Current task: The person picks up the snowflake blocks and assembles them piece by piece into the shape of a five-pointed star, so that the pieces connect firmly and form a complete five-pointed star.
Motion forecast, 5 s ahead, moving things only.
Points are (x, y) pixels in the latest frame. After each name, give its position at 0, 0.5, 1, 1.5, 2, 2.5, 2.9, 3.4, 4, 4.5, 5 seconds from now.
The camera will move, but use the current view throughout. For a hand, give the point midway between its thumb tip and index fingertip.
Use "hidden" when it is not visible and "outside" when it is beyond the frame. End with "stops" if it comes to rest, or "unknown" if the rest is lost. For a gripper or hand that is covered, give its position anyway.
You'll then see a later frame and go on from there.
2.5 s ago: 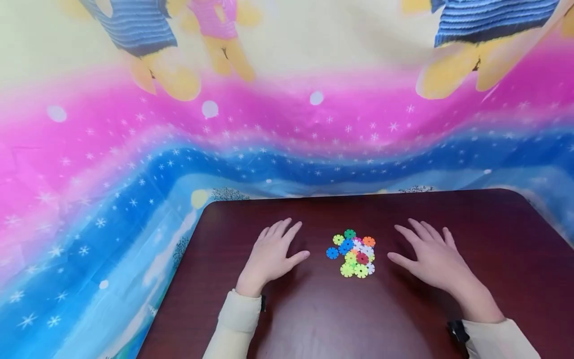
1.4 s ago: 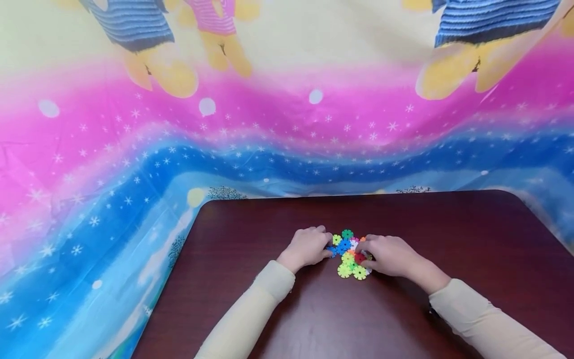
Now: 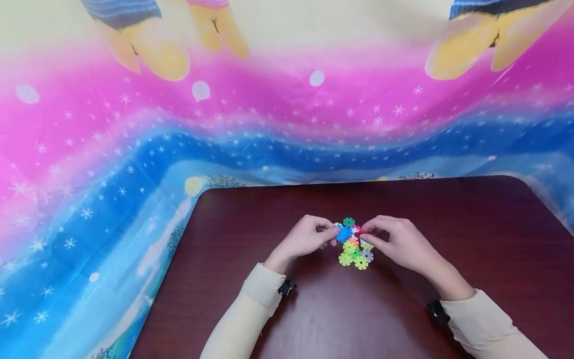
blue snowflake block: (343, 234) (347, 235) (347, 235) (339, 238) (338, 237) (340, 236) (345, 237) (347, 238) (347, 239) (317, 231) (303, 234)
red snowflake block: (358, 233) (357, 235) (355, 237) (347, 234) (346, 233) (347, 231) (352, 234) (356, 234) (355, 234) (326, 227) (310, 232)
yellow snowflake block: (361, 262) (361, 262) (361, 262) (361, 262) (359, 258) (360, 254) (362, 245) (357, 243) (356, 241) (325, 236) (310, 239)
left hand: (343, 236) (349, 242) (350, 245) (341, 239) (340, 238) (341, 236) (346, 237) (350, 241) (351, 240) (320, 233) (303, 237)
right hand: (364, 238) (362, 242) (359, 246) (362, 248) (365, 265) (366, 260) (369, 250) (365, 249) (362, 247) (376, 251) (374, 242)

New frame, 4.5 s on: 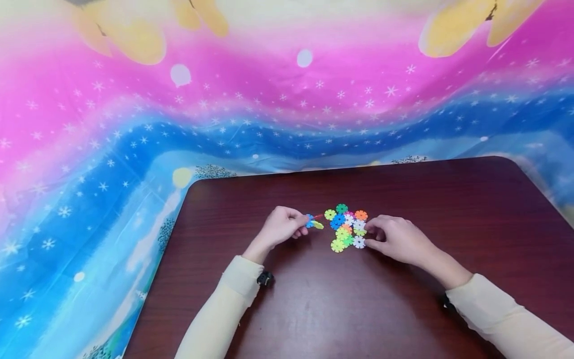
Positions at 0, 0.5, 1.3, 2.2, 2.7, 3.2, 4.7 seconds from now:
blue snowflake block: (309, 220) (296, 224) hidden (291, 223) stops
red snowflake block: (318, 216) (303, 221) (302, 220) stops
yellow snowflake block: (317, 225) (303, 228) (299, 227) hidden hidden hidden hidden
yellow snowflake block: (337, 245) (337, 245) (337, 245) (341, 238) (340, 230) (342, 234) (327, 229)
white snowflake block: (359, 224) (359, 224) (362, 223) (364, 223) (358, 225) (352, 230) (335, 225)
left hand: (312, 222) (296, 227) (301, 218) (340, 245) (340, 232) (341, 237) (327, 233)
right hand: (369, 238) (367, 229) (370, 228) (371, 227) (365, 230) (359, 235) (365, 244)

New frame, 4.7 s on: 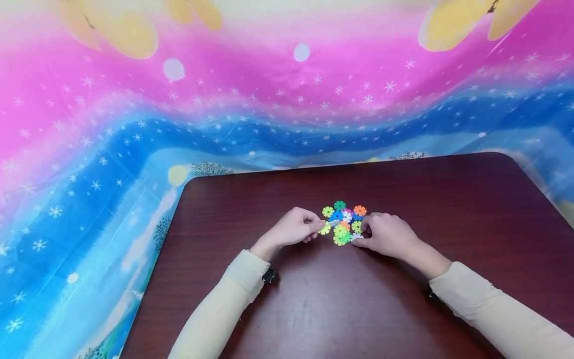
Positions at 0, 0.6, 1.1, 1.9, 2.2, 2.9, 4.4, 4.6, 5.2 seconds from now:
yellow snowflake block: (325, 227) (328, 230) (334, 230) (340, 232) (341, 231) (322, 235) hidden hidden hidden
white snowflake block: (333, 223) (336, 225) (341, 225) (346, 226) (346, 225) (329, 229) hidden hidden hidden
white snowflake block: (356, 237) (360, 236) (354, 231) (350, 235) (350, 234) (330, 237) (313, 239) hidden hidden
left hand: (325, 231) (328, 232) (335, 232) (340, 235) (341, 236) (323, 238) (316, 227) (328, 230) (341, 237)
right hand: (363, 242) (364, 238) (359, 236) (353, 240) (352, 241) (367, 216) (368, 208) (371, 209) (372, 216)

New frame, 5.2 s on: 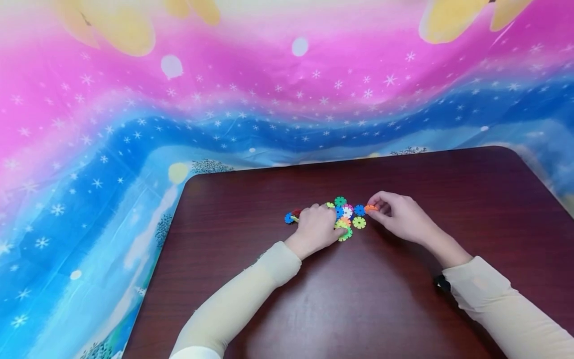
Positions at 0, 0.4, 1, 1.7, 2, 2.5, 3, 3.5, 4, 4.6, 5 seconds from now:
orange snowflake block: (371, 208) (370, 212) (366, 214) (359, 219) (357, 223) (347, 214) (338, 204) (339, 205) (342, 207) (352, 211) (353, 211)
yellow snowflake block: (341, 225) (341, 223) (345, 211) (348, 220) (350, 226) (341, 218) (329, 207) (329, 209) (332, 211) (344, 216) (345, 215)
left hand: (341, 233) (342, 227) (347, 215) (349, 225) (350, 229) (342, 221) (332, 210) (331, 212) (334, 214) (344, 218) (347, 218)
right hand: (372, 212) (372, 216) (370, 219) (361, 225) (361, 229) (363, 216) (364, 224) (363, 224) (363, 223) (356, 225) (356, 224)

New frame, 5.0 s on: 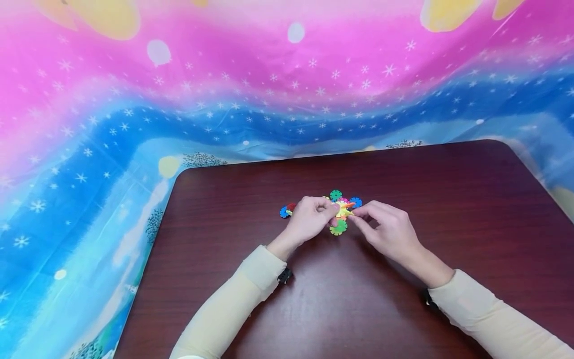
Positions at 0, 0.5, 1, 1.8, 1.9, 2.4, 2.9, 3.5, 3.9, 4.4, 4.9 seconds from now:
orange snowflake block: (350, 206) (342, 200) (304, 201) (291, 224) stops
yellow snowflake block: (342, 210) (334, 205) (295, 204) (283, 225) stops
yellow snowflake block: (348, 214) (341, 210) (302, 210) (287, 232) stops
left hand: (343, 213) (334, 209) (297, 208) (281, 228) (281, 228) (297, 210) (334, 225) (347, 226) (346, 229) (346, 214) (346, 214)
right hand: (353, 220) (351, 212) (361, 203) stops

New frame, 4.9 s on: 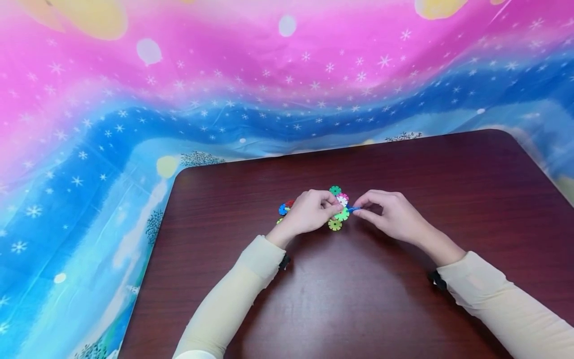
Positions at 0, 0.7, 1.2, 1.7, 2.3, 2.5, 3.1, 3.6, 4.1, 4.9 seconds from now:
blue snowflake block: (352, 209) (349, 211) (337, 199) (328, 191) (329, 194) (333, 198) (338, 199) (339, 199) (340, 200) (316, 231)
light green snowflake block: (343, 213) (339, 215) (329, 205) (320, 197) (320, 199) (325, 202) (332, 206) (334, 206) (335, 206) (307, 234)
yellow snowflake block: (335, 223) (335, 223) (335, 223) (333, 222) (338, 218) (341, 211) (343, 207) (343, 207) (343, 207) (315, 240)
left hand: (345, 210) (342, 212) (333, 200) (320, 193) (323, 196) (325, 199) (332, 203) (334, 203) (334, 203) (309, 231)
right hand: (359, 213) (355, 215) (345, 210) (334, 226) (342, 220) (347, 215) (349, 209) (349, 210) (348, 209) (351, 205)

